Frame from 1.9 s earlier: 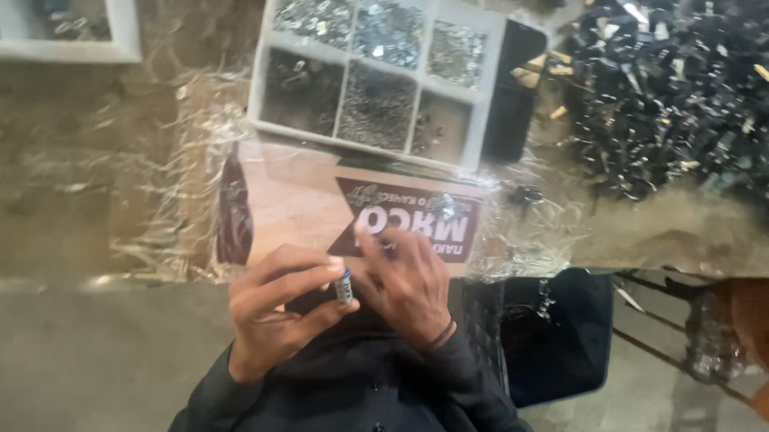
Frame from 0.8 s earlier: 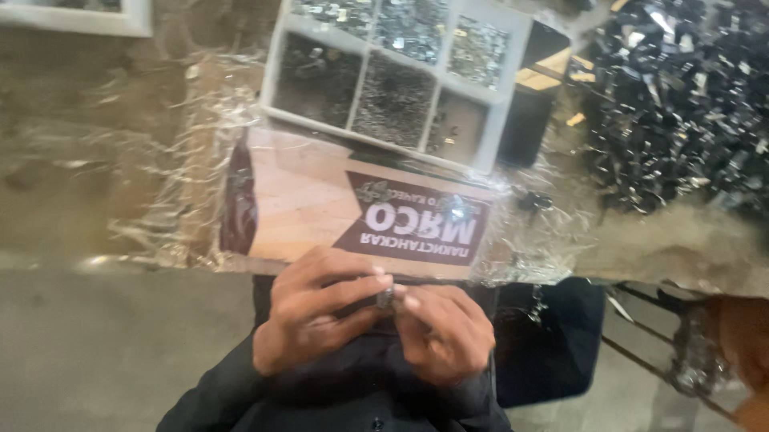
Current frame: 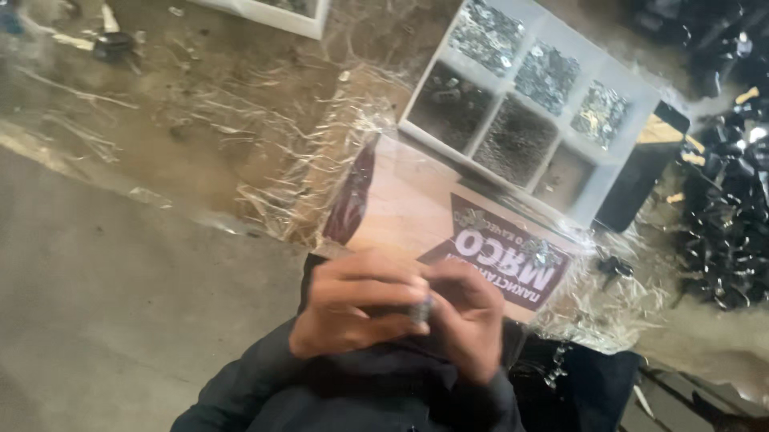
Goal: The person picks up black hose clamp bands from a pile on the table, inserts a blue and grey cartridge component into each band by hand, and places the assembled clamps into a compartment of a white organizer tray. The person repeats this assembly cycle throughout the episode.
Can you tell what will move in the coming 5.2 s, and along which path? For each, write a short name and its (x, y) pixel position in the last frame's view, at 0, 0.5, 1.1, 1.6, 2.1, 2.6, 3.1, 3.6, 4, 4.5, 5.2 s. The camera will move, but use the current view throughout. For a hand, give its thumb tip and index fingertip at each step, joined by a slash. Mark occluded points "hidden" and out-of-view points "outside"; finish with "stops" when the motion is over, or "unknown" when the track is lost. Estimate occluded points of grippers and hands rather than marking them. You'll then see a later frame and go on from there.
grey lock cylinder with blue cap: (422, 307) (348, 266) (458, 319) (460, 314) (461, 306) (462, 304) (465, 309) (437, 289) (435, 285) (440, 296) (453, 301)
left hand: (420, 321)/(417, 289) (359, 288)/(344, 248) (453, 338)/(459, 305) (455, 325)/(463, 296) (461, 316)/(460, 290) (460, 313)/(460, 287) (459, 316)/(468, 296) (440, 310)/(439, 274) (436, 301)/(436, 269) (440, 313)/(443, 283) (449, 315)/(455, 285)
right hand: (422, 294)/(427, 270) (417, 293)/(409, 275) (463, 320)/(466, 312) (468, 332)/(484, 331) (471, 323)/(479, 316) (478, 322)/(481, 309) (466, 317)/(475, 312) (454, 277)/(481, 258) (451, 281)/(479, 260) (456, 299)/(463, 287) (473, 243)/(483, 237)

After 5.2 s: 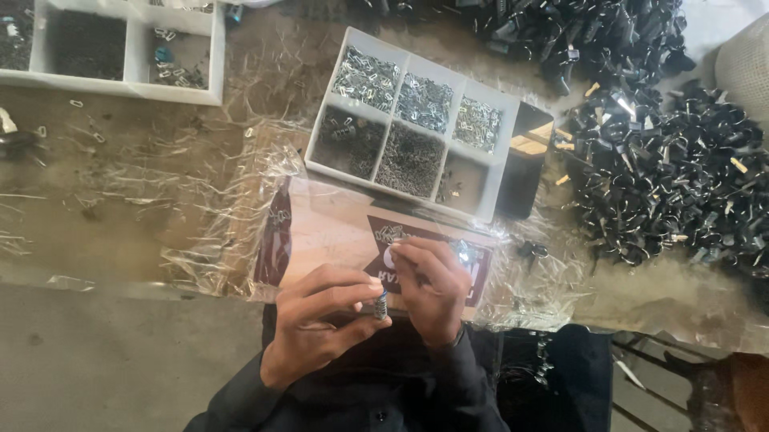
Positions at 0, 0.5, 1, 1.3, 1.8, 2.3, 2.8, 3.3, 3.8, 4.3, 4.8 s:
grey lock cylinder with blue cap: (380, 305) (379, 287) (383, 295) (387, 299) (396, 297) (402, 286) (446, 288) (396, 281) hidden hidden hidden
black-headed keys on ring: (532, 251) (532, 251) (532, 251) (532, 251) (532, 251) (532, 251) (463, 292) (415, 282) hidden hidden hidden
left hand: (382, 320)/(376, 289) (379, 304)/(375, 269) (381, 308)/(378, 276) (388, 316)/(382, 280) (393, 312)/(392, 279) (395, 295)/(401, 273) (427, 296)/(434, 277) (387, 293)/(385, 277) (343, 264)/(310, 204) (452, 257)/(450, 230) outside
right hand: (395, 251)/(400, 244) (408, 254)/(411, 241) (399, 300)/(409, 296) (402, 306)/(428, 307) (412, 299)/(423, 275) (530, 263)/(551, 246) (464, 305)/(474, 291) (416, 296)/(416, 273) (506, 130)/(503, 100) (621, 135)/(658, 123) (674, 105)/(679, 98)

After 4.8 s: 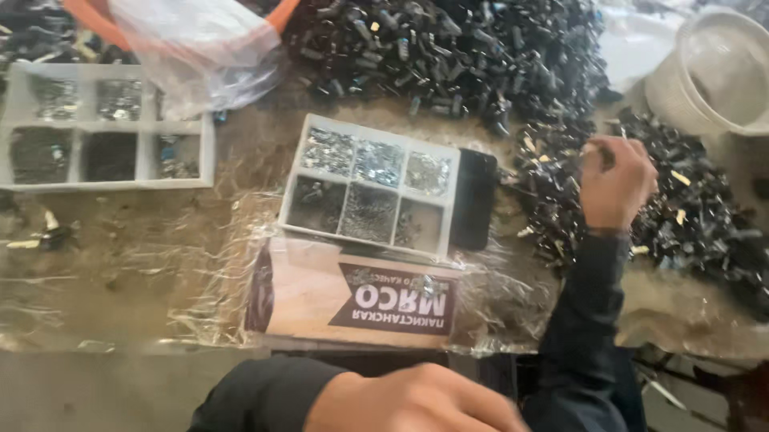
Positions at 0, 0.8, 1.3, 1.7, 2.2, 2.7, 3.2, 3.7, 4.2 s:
black-headed keys on ring: (604, 155) (494, 276) (499, 274) (504, 281) stops
left hand: outside (327, 269)/(329, 236) (315, 206)/(323, 199) (311, 171)/(309, 149) (278, 5)/outside outside (285, 57)/outside (281, 32)/outside outside
right hand: (589, 144)/(593, 137) (477, 264)/(487, 258) (480, 266)/(496, 257) (491, 267)/(498, 263) (495, 252)/(501, 252) (490, 261)/(497, 261) stops

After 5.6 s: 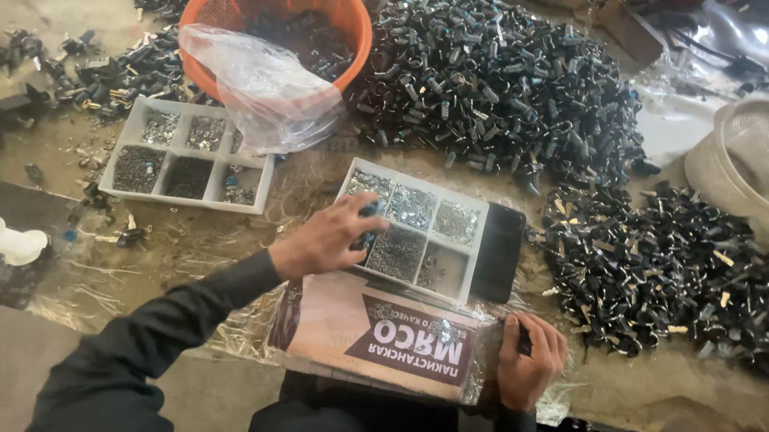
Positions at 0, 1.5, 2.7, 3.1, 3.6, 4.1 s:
handful of blue and grey lock cylinders: (365, 223) (347, 234) (343, 221) stops
left hand: (364, 250)/(385, 224) (357, 249)/(359, 226) (383, 263)/(382, 233) (382, 262)/(384, 241) (380, 259)/(379, 231) (382, 257)/(374, 230)
right hand: (512, 318)/(518, 315) (433, 319)/(446, 297) (400, 253)/(397, 244) (398, 260)/(397, 252) (401, 255)/(398, 246) (395, 250)/(393, 247)

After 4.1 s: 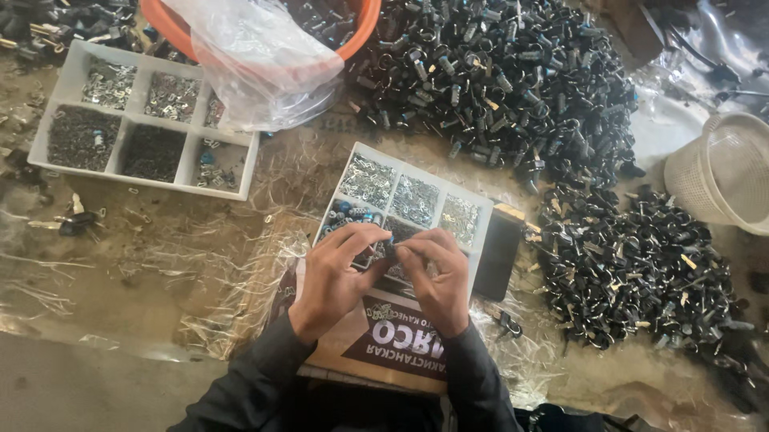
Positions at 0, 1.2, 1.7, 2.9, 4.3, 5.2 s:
right hand: (402, 253)/(400, 249) (405, 259)/(404, 256) (404, 247)/(409, 234) (402, 250)/(400, 253) (408, 240)/(411, 239) (409, 247)/(412, 240)

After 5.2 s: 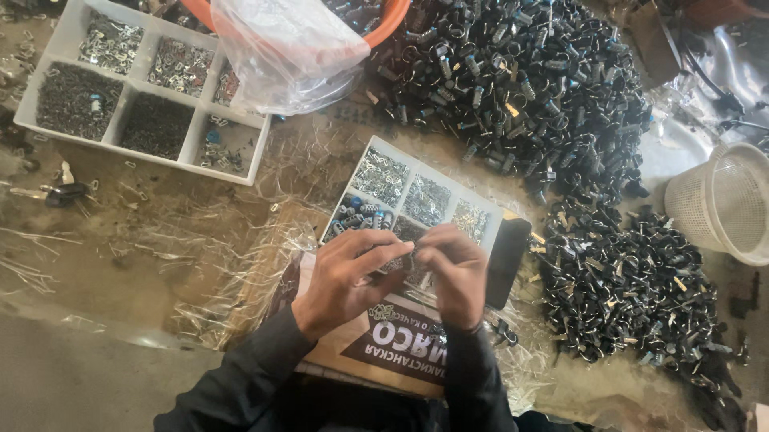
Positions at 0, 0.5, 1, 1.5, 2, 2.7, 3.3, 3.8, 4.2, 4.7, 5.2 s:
grey lock cylinder with blue cap: (407, 259) (402, 251) (403, 248) (400, 250) (363, 259) (352, 367) (388, 408) (404, 418) stops
left hand: (403, 276)/(407, 246) (401, 265)/(400, 237) (398, 262)/(404, 236) (399, 265)/(402, 237) (372, 283)/(363, 245) (352, 385)/(348, 349) (384, 423)/(390, 389) outside/(410, 400) outside/(409, 403) outside/(414, 406) (397, 431)/(412, 406)
right hand: (420, 251)/(423, 244) (419, 250)/(424, 240) (409, 263)/(408, 250) (420, 257)/(419, 252) (397, 318)/(404, 283) (408, 397)/(437, 376) (394, 400)/(409, 381) (419, 423)/(430, 424) (409, 425)/(423, 423) (413, 419)/(423, 421) (409, 421)/(414, 406)

